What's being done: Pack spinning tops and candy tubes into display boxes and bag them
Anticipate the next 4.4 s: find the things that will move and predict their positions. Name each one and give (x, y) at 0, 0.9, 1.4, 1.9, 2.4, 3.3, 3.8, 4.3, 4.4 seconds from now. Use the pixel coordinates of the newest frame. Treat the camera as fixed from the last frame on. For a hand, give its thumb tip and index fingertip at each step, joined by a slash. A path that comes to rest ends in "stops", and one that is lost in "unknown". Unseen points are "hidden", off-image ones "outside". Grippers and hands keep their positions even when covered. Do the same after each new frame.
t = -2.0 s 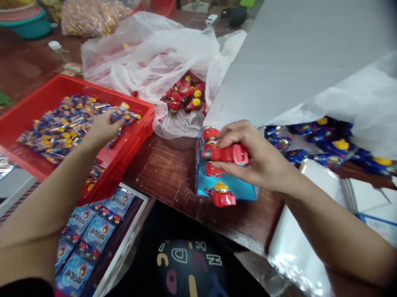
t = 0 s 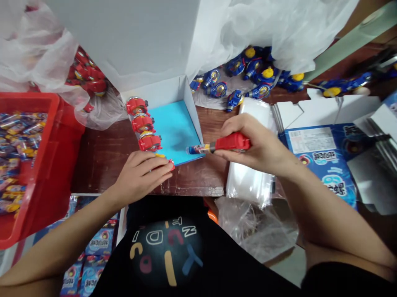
red spinning top toy: (165, 162) (158, 164) stops
red spinning top toy: (232, 144) (199, 151) (200, 152) (202, 154) (202, 154) hidden hidden hidden hidden
red spinning top toy: hidden hidden (91, 91) (81, 107) (126, 148) (195, 152) (195, 143) (198, 138) (198, 137)
yellow-capped candy tube: hidden hidden hidden (55, 142) (87, 170) (150, 160) (155, 153) (161, 154) (157, 148)
left hand: (168, 173)/(171, 164) (159, 172)/(156, 164) (71, 176)/(51, 163) (59, 143)/(63, 142) (88, 177)/(100, 158) (160, 166)/(162, 152) (163, 158)/(160, 147) (172, 162)/(161, 152) (172, 157)/(163, 148)
right hand: (214, 155)/(217, 140) (182, 169)/(172, 138) (90, 99)/(88, 91) (80, 115)/(68, 108) (98, 173)/(90, 151) (176, 168)/(174, 148) (173, 157)/(180, 145) (176, 159)/(181, 141) (183, 161)/(174, 118)

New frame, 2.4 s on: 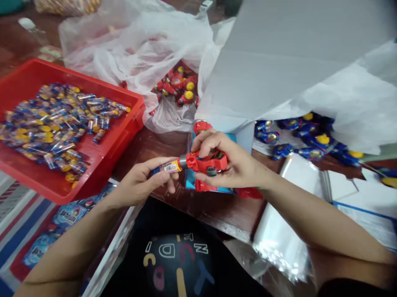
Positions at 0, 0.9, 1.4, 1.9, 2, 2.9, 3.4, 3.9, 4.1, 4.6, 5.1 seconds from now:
red spinning top toy: (249, 192) hidden hidden hidden hidden (258, 187) (251, 191) stops
red spinning top toy: (208, 163) (274, 194) (272, 184) (280, 181) (285, 181) (245, 165) (247, 167) stops
blue spinning top toy: hidden hidden hidden hidden hidden hidden hidden (296, 134) (232, 148) (246, 155) (243, 166)
yellow-capped candy tube: (168, 167) (227, 182) (234, 178) (239, 181) (238, 175) hidden hidden hidden hidden hidden hidden
yellow-capped candy tube: hidden hidden hidden hidden hidden hidden hidden hidden (195, 148) (214, 152) (212, 164)
left hand: (169, 174)/(179, 161) (238, 193)/(237, 179) (246, 187)/(233, 173) (257, 195)/(232, 177) (262, 191)/(234, 174) (257, 205)/(266, 200) (111, 107)/(103, 117) unknown
right hand: (197, 178)/(204, 159) (270, 205)/(275, 187) (266, 192)/(272, 184) (277, 197)/(276, 181) (298, 206)/(277, 159) (262, 172)/(245, 158) unknown

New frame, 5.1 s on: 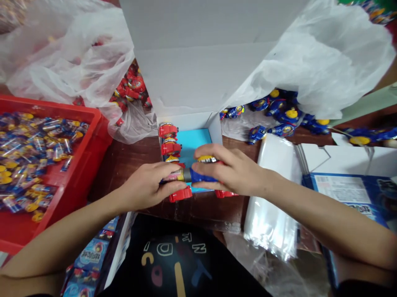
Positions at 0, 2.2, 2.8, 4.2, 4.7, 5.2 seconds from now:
blue spinning top toy: (203, 171) (187, 130) stops
blue spinning top toy: hidden hidden (193, 162) (189, 145) stops
blue spinning top toy: hidden hidden hidden hidden (233, 114) (226, 129)
yellow-capped candy tube: hidden (127, 165) (159, 172) hidden hidden hidden
yellow-capped candy tube: hidden hidden hidden hidden (64, 156) (112, 160)
left hand: (183, 180)/(178, 173) (112, 174)/(122, 168) (163, 178)/(162, 168) (178, 139)/(188, 130) (72, 148)/(65, 155) (110, 167)/(117, 156)

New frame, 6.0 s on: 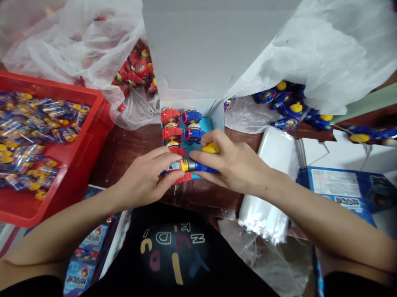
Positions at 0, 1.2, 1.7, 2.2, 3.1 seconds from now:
blue spinning top toy: (205, 160) (196, 152) (195, 149) stops
blue spinning top toy: hidden hidden hidden (222, 167) (207, 164)
left hand: (181, 172)/(185, 164) (119, 131)/(118, 112) unknown
right hand: (195, 171)/(190, 157) (209, 156)/(206, 143) unknown

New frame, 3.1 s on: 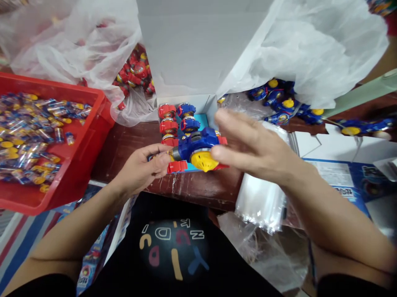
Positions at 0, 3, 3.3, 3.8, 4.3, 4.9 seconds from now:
blue spinning top toy: (200, 149) (196, 162) stops
blue spinning top toy: hidden (231, 141) (226, 156) (227, 153) (225, 155) (227, 151)
yellow-capped candy tube: hidden (105, 119) (189, 156) (191, 152) (195, 159) (196, 155)
left hand: (172, 157)/(173, 152) (123, 131)/(123, 124) (190, 160)/(193, 149) (200, 157)/(189, 151) (196, 164)/(203, 149) (205, 159)/(200, 148)

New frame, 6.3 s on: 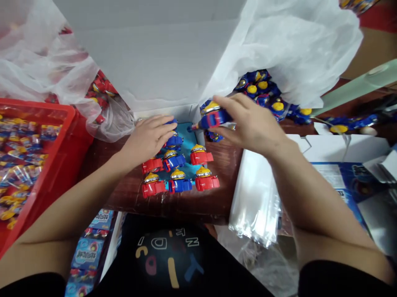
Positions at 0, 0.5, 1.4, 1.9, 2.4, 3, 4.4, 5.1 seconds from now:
blue spinning top toy: (213, 116) (189, 125) stops
blue spinning top toy: hidden hidden (216, 142) hidden hidden (180, 198) hidden (192, 138)
yellow-capped candy tube: hidden hidden hidden hidden (15, 171) (151, 198) hidden hidden
left hand: (173, 131)/(177, 122) (177, 151)/(175, 136) (80, 145)/(70, 127) unknown
right hand: (210, 128)/(211, 99) (189, 130)/(187, 113) (205, 146)/(203, 136) unknown

